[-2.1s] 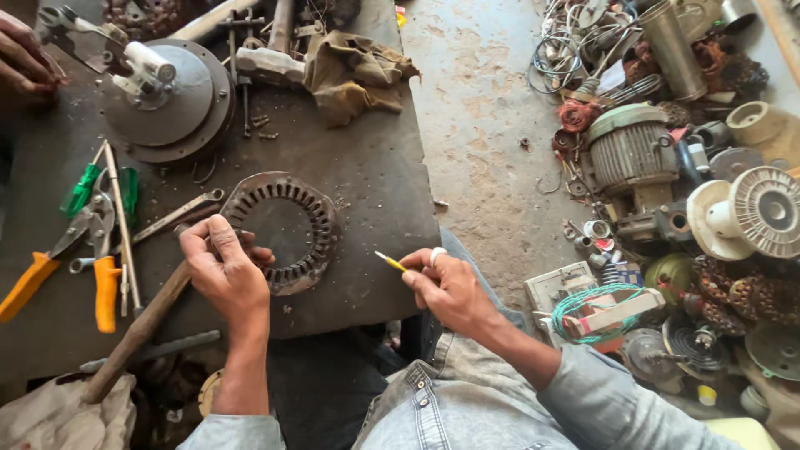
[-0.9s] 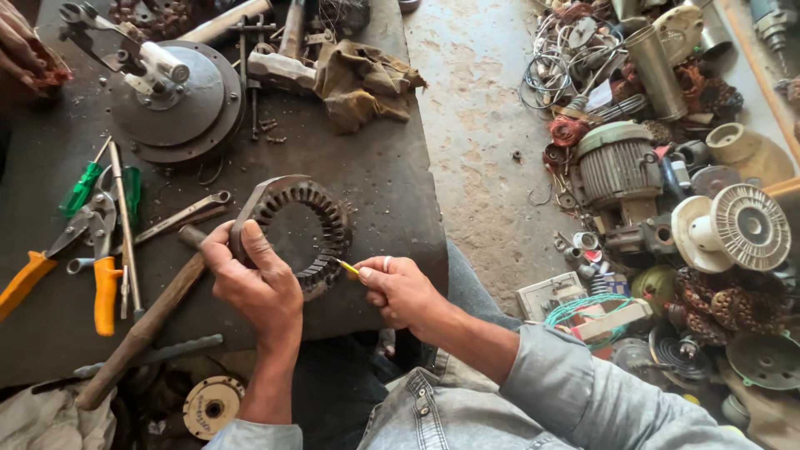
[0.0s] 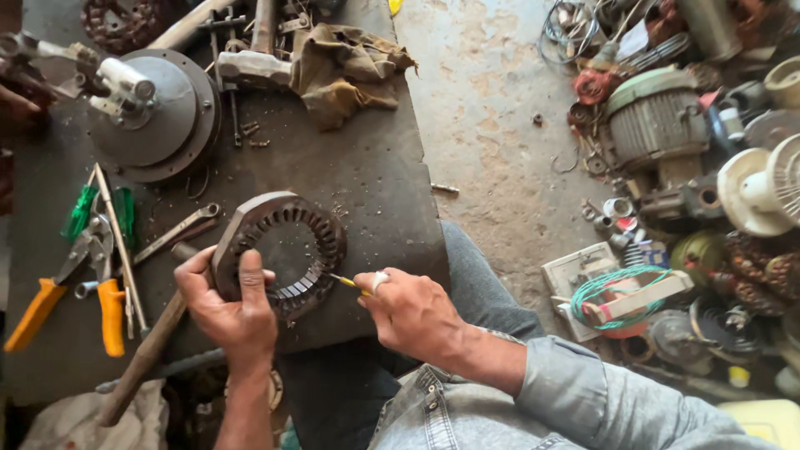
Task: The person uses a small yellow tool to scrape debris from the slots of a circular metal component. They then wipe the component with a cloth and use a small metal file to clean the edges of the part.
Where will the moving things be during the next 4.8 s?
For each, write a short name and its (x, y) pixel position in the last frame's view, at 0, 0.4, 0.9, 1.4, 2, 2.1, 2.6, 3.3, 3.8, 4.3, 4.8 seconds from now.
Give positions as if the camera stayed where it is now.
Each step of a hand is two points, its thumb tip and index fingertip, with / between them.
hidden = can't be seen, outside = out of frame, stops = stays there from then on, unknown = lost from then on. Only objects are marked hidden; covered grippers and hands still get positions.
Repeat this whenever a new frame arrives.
slotted metal stator ring: (280, 255) (283, 259) (270, 282) (278, 286) (276, 286) (276, 289) (287, 286) (277, 286) (268, 288) (273, 291) (296, 293)
left hand: (250, 251)/(220, 250) (261, 225)/(248, 240) (223, 279)/(233, 293) (236, 279)/(239, 289) (227, 274)/(242, 288) (227, 273)/(243, 287) (252, 271)/(254, 290) (236, 275)/(245, 291) (220, 271)/(237, 288) (228, 270)/(241, 285) (274, 279)/(255, 290)
right hand: (362, 303)/(358, 280) (353, 304)/(346, 289) (355, 302)/(350, 287) (361, 298)/(346, 288) (367, 296)/(351, 292) (362, 301)/(351, 291) (382, 310)/(363, 293) (369, 288)/(353, 281) (360, 298)/(354, 288) (357, 295)/(345, 280) (373, 299)/(362, 287)

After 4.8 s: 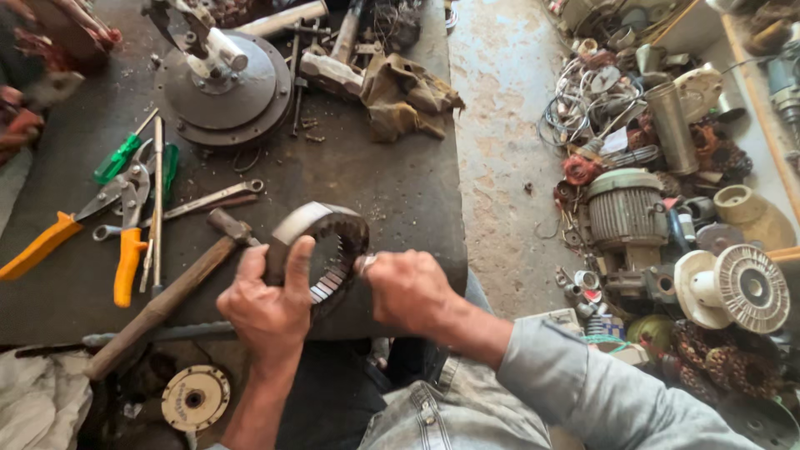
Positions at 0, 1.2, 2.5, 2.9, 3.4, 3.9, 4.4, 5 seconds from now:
slotted metal stator ring: (319, 259) (291, 256) (289, 247) (301, 236) (318, 221) (303, 220) (305, 224) (307, 228)
small yellow scraping tool: hidden (359, 271) hidden hidden hidden (437, 345) (436, 331) (438, 336)
left hand: (305, 240)/(279, 250) (253, 228)/(257, 245) (259, 204)/(253, 239) (293, 181)/(265, 208) (333, 170)/(293, 183) (303, 166)/(282, 191) (302, 171)/(278, 195) (298, 184)/(276, 207)

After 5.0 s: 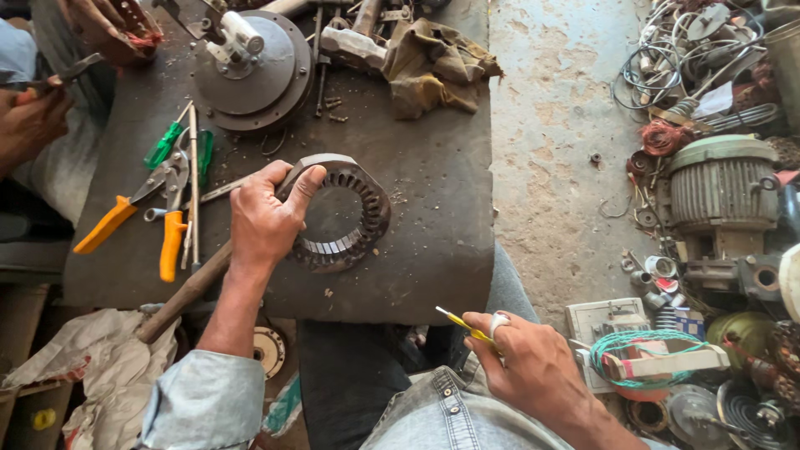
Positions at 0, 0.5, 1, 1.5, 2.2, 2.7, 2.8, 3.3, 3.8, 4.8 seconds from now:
slotted metal stator ring: (334, 212) (325, 215) (323, 223) (301, 227) (319, 176) (312, 180) (314, 180) (336, 198) (297, 214) (290, 242)
small yellow scraping tool: (466, 326) (463, 330) (461, 337) (461, 337) (460, 322) (458, 318) (459, 316) (468, 315) (472, 320) (427, 326)
left hand: (322, 170)/(305, 191) (288, 172)/(295, 200) (287, 195)/(283, 200) (281, 184)/(283, 192) (262, 159)/(283, 174) (256, 153)/(270, 164) (252, 151)/(270, 173) (352, 126)/(325, 150) (263, 158)/(279, 169) (225, 221)/(257, 223)
right hand: (470, 343)/(470, 317) (468, 348)/(469, 325) (466, 356)/(469, 334) (466, 354)/(466, 329) (463, 338)/(464, 315) (462, 334)/(463, 312) (463, 332)/(464, 309) (470, 330)/(470, 305) (473, 335)/(474, 311) (436, 344)/(428, 317)

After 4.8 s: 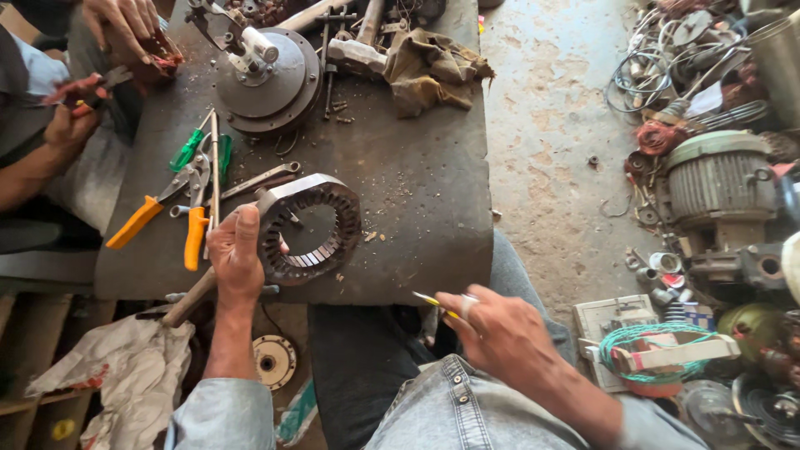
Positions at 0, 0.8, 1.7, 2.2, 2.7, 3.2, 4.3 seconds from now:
slotted metal stator ring: (306, 230) (339, 219) (338, 206) (339, 204) (345, 201) (331, 205) (306, 212)
small yellow scraping tool: (438, 305) hidden hidden hidden hidden (400, 261) (467, 241)
left hand: (248, 209)/(276, 213) (319, 193)/(326, 191) (325, 155)/(333, 181) (333, 143)/(339, 175) (355, 142)/(355, 168) (312, 151)/(327, 173) (235, 176)/(261, 166)
right hand: (447, 321)/(438, 296) (386, 265)/(389, 260) (386, 235)/(383, 231) (374, 243)/(386, 243) (380, 242)/(386, 240) (412, 270)/(404, 260) (468, 250)/(464, 234)

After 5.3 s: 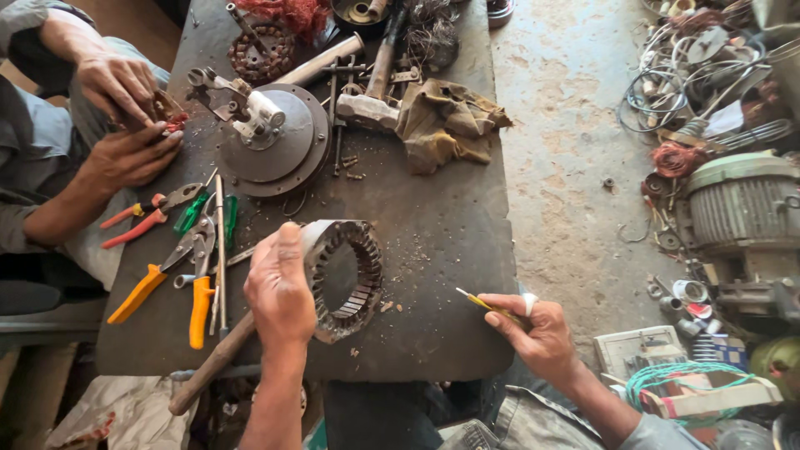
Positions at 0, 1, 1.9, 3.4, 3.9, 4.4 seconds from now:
slotted metal stator ring: (338, 280) (361, 261) (215, 357) hidden hidden (243, 387)
small yellow scraping tool: (488, 306) (429, 183) hidden (277, 72) stops
olive-brown cloth rag: (449, 124) (449, 124) (503, 211) (381, 212) (419, 279) (586, 193)
left hand: (290, 231)/(303, 233) (367, 228)/(355, 218) (181, 335)/(178, 317) unknown
right hand: (490, 318)/(484, 300) (443, 196)/(438, 158) (513, 262)/(509, 260) (415, 234)/(409, 219) (438, 320)/(435, 312) (548, 253)/(545, 237)

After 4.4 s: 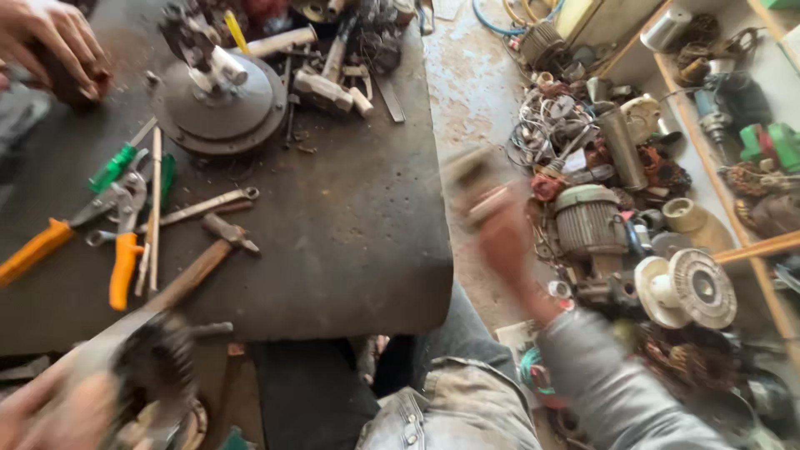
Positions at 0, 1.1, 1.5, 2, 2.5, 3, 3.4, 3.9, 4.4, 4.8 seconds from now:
slotted metal stator ring: (144, 381) (324, 236) (352, 229) (337, 226) (325, 246) (311, 273) (301, 269) (319, 249) stops
olive-brown cloth rag: (478, 185) (511, 218) (423, 217) (311, 162) (320, 207) (296, 317) (298, 315) (375, 177) (367, 169) (420, 106)
left hand: (85, 367)/(62, 347) (315, 191)/(305, 190) (334, 159)/(323, 174) (303, 168)/(268, 143) (276, 204)/(250, 139) (326, 182)/(320, 199) (339, 198)/(336, 210) (359, 147)/(368, 172) (277, 127)/(293, 133) (297, 151)/(301, 129)
right hand: (453, 234)/(450, 221) (506, 187)/(505, 189) (443, 227)/(441, 222) (330, 183)/(324, 171) (327, 279)/(310, 254) (289, 370)/(279, 361) (310, 367)/(287, 366) (409, 178)/(391, 158) (387, 186)/(382, 153) (418, 125)/(405, 94)

